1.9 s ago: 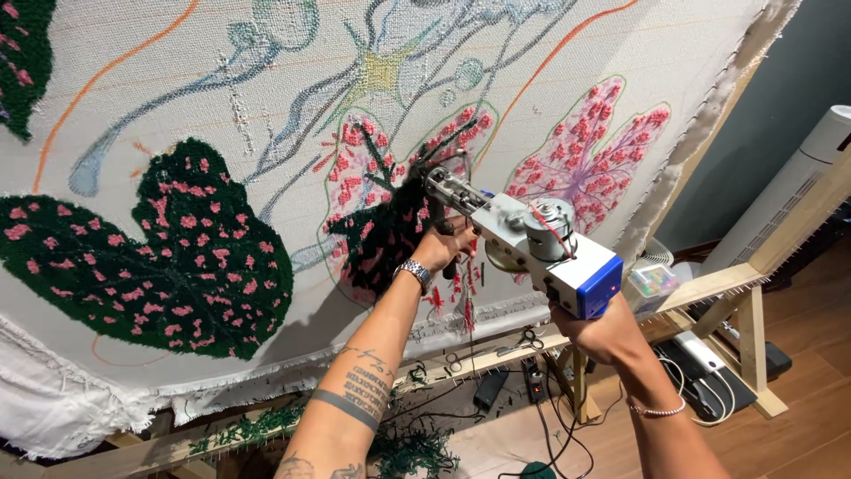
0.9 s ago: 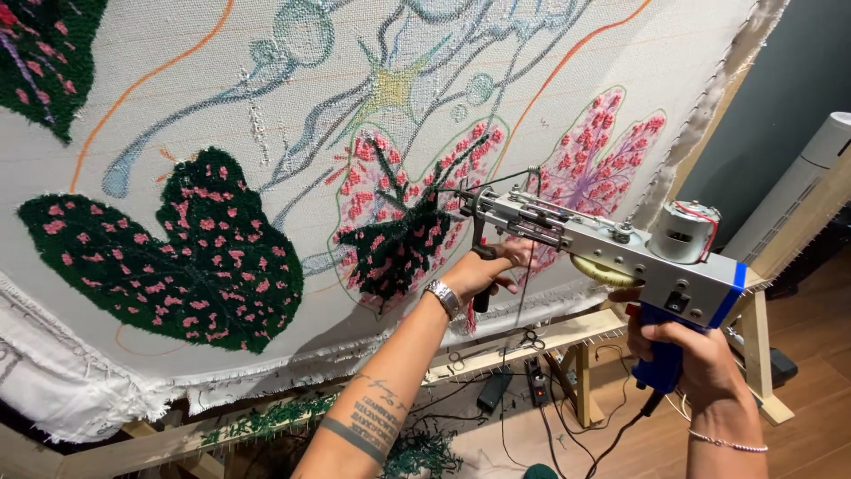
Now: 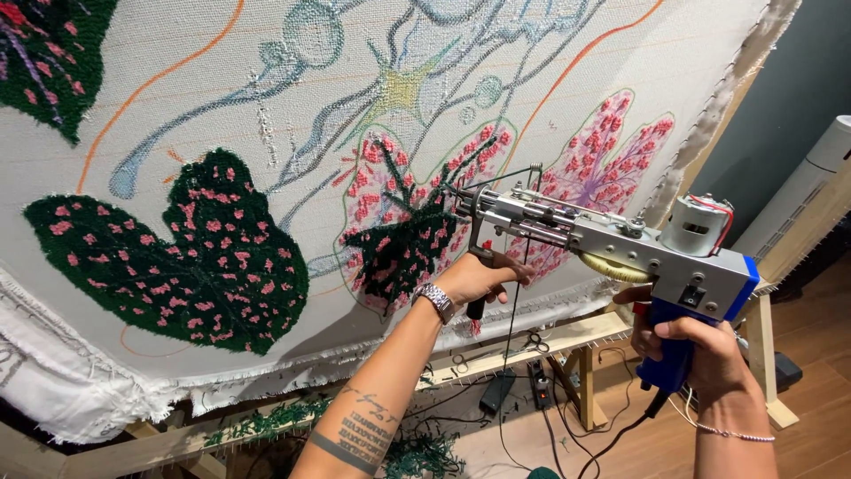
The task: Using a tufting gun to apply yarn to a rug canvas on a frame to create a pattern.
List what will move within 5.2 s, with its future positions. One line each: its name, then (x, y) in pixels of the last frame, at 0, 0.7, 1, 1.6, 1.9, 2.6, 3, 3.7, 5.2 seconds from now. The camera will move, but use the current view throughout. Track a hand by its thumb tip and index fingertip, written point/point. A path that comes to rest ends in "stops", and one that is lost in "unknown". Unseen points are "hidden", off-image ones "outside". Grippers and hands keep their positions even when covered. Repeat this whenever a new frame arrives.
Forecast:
silver and blue tufting gun: (636, 255) (632, 258) (616, 259) (597, 260) (574, 252) (547, 249) (552, 242) (565, 236) (636, 259)
left hand: (521, 272)/(530, 272) (514, 272)/(530, 269) (508, 280)/(523, 281) (504, 285)/(508, 288) (491, 269)/(497, 272) (478, 248)/(478, 247) (477, 242)/(486, 234) (490, 234)/(492, 226) (524, 275)/(530, 275)
right hand: (664, 331)/(630, 298) (666, 333)/(639, 311) (650, 337)/(621, 314) (629, 334)/(607, 318) (598, 323)/(573, 304) (557, 314)/(538, 299) (565, 311)/(549, 294) (585, 307)/(566, 281) (669, 338)/(634, 309)

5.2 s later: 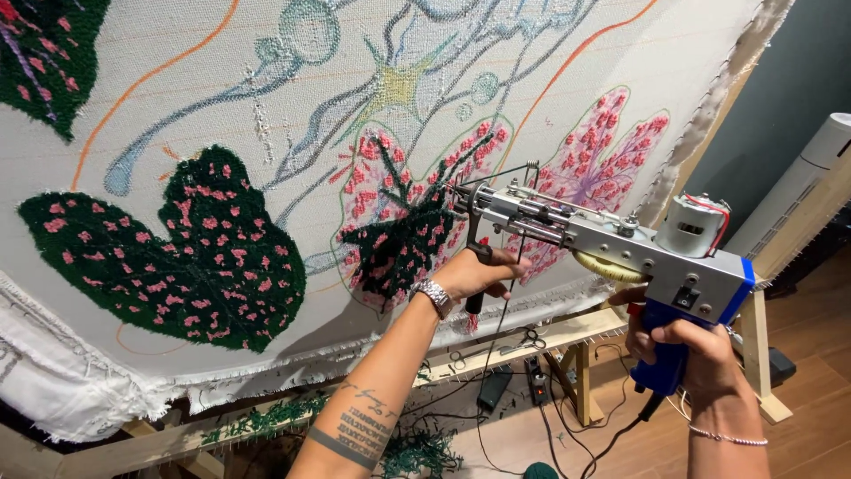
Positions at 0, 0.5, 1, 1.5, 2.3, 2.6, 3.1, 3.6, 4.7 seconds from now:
silver and blue tufting gun: (630, 255) (623, 254) (611, 259) (638, 260) (605, 268) (594, 265) (573, 258) (530, 252) (532, 238)
left hand: (519, 272)/(525, 272) (508, 268)/(526, 267) (508, 281)/(514, 284) (449, 201)/(435, 195) (480, 267)/(471, 260) (507, 280)/(504, 267) (502, 271)/(491, 261) (479, 249)/(468, 243) (485, 238)/(469, 219)
right hand: (663, 334)/(628, 305) (658, 332)/(637, 298) (648, 335)/(623, 315) (671, 343)/(647, 317) (635, 349)/(613, 331) (627, 343)/(611, 329) (594, 336)/(567, 304) (540, 318)/(533, 302) (547, 309)/(547, 300)

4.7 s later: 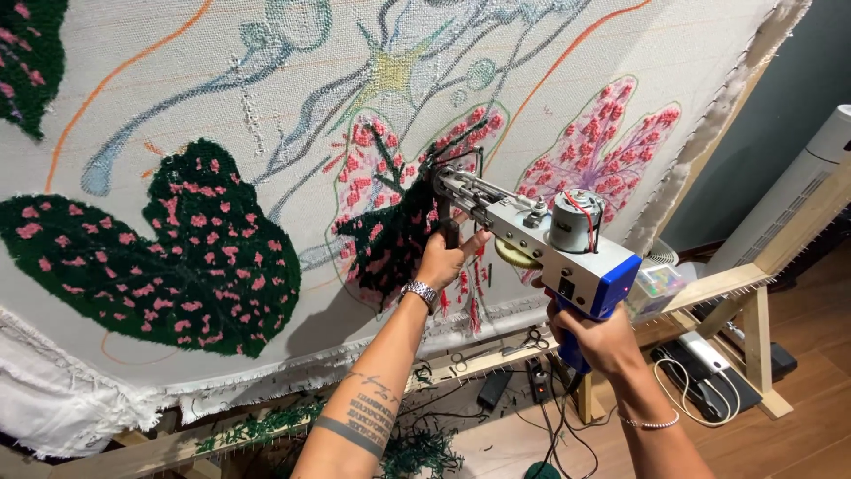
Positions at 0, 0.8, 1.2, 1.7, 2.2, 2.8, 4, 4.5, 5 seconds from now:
silver and blue tufting gun: (537, 237) (538, 239) (624, 259) (669, 263) (632, 256) (621, 264) (546, 250) (551, 243) (600, 250)
left hand: (487, 237)/(469, 218) (480, 232)/(470, 214) (514, 271)/(533, 257) (550, 275)/(543, 277) (521, 254)/(531, 250) (516, 286)/(521, 290) (489, 243)/(486, 241) (492, 233)/(487, 234) (508, 253)/(513, 236)
right hand: (555, 312)/(554, 302) (557, 313)/(564, 287) (660, 346)/(631, 310) (707, 354)/(682, 318) (664, 337)/(632, 314) (661, 346)/(629, 328) (564, 327)/(548, 307) (570, 318)/(550, 299) (631, 337)/(600, 299)

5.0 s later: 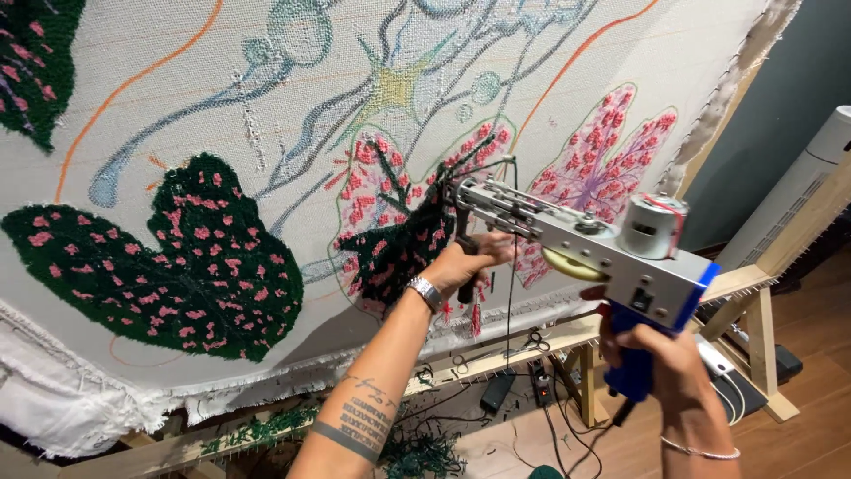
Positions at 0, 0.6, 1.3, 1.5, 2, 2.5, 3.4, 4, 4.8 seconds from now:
silver and blue tufting gun: (594, 253) (647, 267) (634, 265) (634, 265) (634, 264) (646, 270) (652, 272) (619, 263) (604, 269)
left hand: (505, 255)/(510, 239) (533, 271)/(535, 274) (522, 273)/(532, 271) (517, 272)/(534, 269) (516, 274)/(532, 271) (523, 275)/(538, 272) (526, 278)/(542, 274) (512, 280)/(523, 279) (504, 286)/(518, 283)
right hand: (624, 339)/(594, 301) (685, 357)/(651, 317) (675, 349)/(642, 318) (675, 349)/(643, 316) (673, 349)/(637, 324) (688, 353)/(654, 323) (699, 354)/(666, 313) (658, 346)/(627, 323) (644, 351)/(610, 331)

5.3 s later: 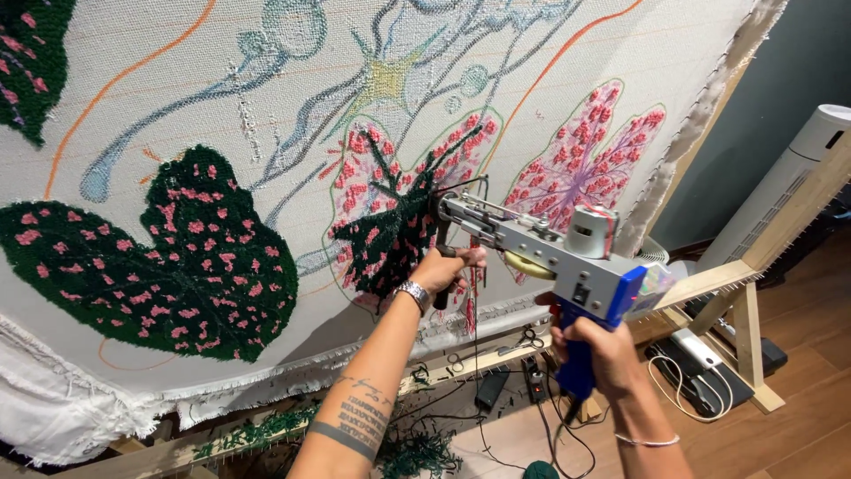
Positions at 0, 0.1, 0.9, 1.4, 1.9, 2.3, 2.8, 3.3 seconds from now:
silver and blue tufting gun: (547, 255) (534, 252) (539, 245) (541, 241) (547, 238) (544, 237) (549, 228) (634, 258)
left hand: (474, 256)/(484, 252) (472, 247)/(476, 252) (475, 239)/(475, 233) (463, 240)/(467, 227) (477, 233)/(475, 224) (464, 234)/(473, 219) (462, 228)/(474, 210) (517, 258)/(526, 242)
right hand: (571, 328)/(543, 305) (554, 326)/(529, 304) (558, 319)/(535, 295) (562, 313)/(536, 288) (567, 311)/(541, 286) (565, 310)/(542, 289) (571, 301)/(545, 280) (671, 340)/(648, 305)

